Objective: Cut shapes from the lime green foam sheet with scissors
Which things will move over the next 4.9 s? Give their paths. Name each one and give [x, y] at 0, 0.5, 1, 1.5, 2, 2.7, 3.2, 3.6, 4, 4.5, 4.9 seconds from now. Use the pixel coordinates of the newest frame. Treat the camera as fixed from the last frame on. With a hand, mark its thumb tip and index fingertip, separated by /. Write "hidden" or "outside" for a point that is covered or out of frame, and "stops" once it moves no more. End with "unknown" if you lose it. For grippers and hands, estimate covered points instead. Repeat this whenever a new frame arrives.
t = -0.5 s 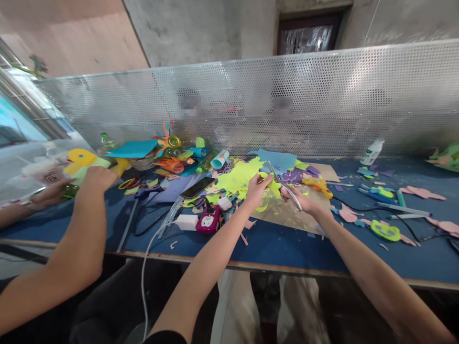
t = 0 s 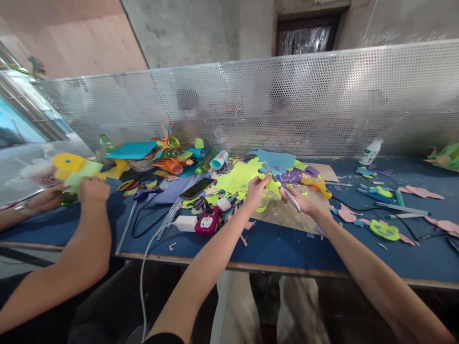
silver metal scissors: [283, 188] [283, 189] [282, 189] [283, 188] [284, 185] [285, 189] [286, 188] [288, 181] [295, 173] [298, 172] [294, 173]
left hand: [270, 176]/[261, 186] [269, 177]/[263, 187] [269, 175]/[264, 185] [269, 176]/[265, 185] [268, 176]/[259, 186] [272, 178]/[260, 188] [272, 178]/[258, 188] [268, 175]/[264, 179] stops
right hand: [277, 193]/[277, 192] [277, 192]/[283, 201] [276, 196]/[282, 201] [276, 195]/[283, 201] [282, 190]/[286, 198] [280, 195]/[286, 199] [278, 194]/[286, 199] [280, 186]/[287, 193] [279, 185]/[283, 186] stops

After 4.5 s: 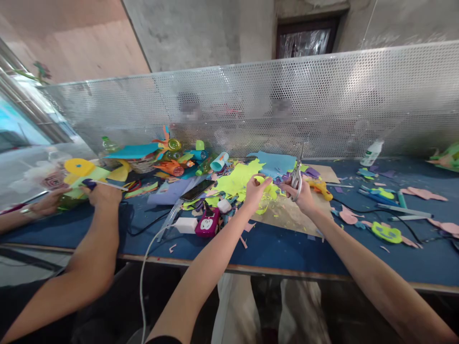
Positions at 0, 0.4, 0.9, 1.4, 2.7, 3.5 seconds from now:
lime green foam piece: [268, 192] [268, 191] [270, 184] [271, 185] [276, 182] [275, 184]
left hand: [273, 179]/[265, 178] [272, 179]/[265, 178] [276, 182]/[268, 190] [276, 185]/[266, 192] [275, 185]/[274, 187] [281, 190]/[270, 196]

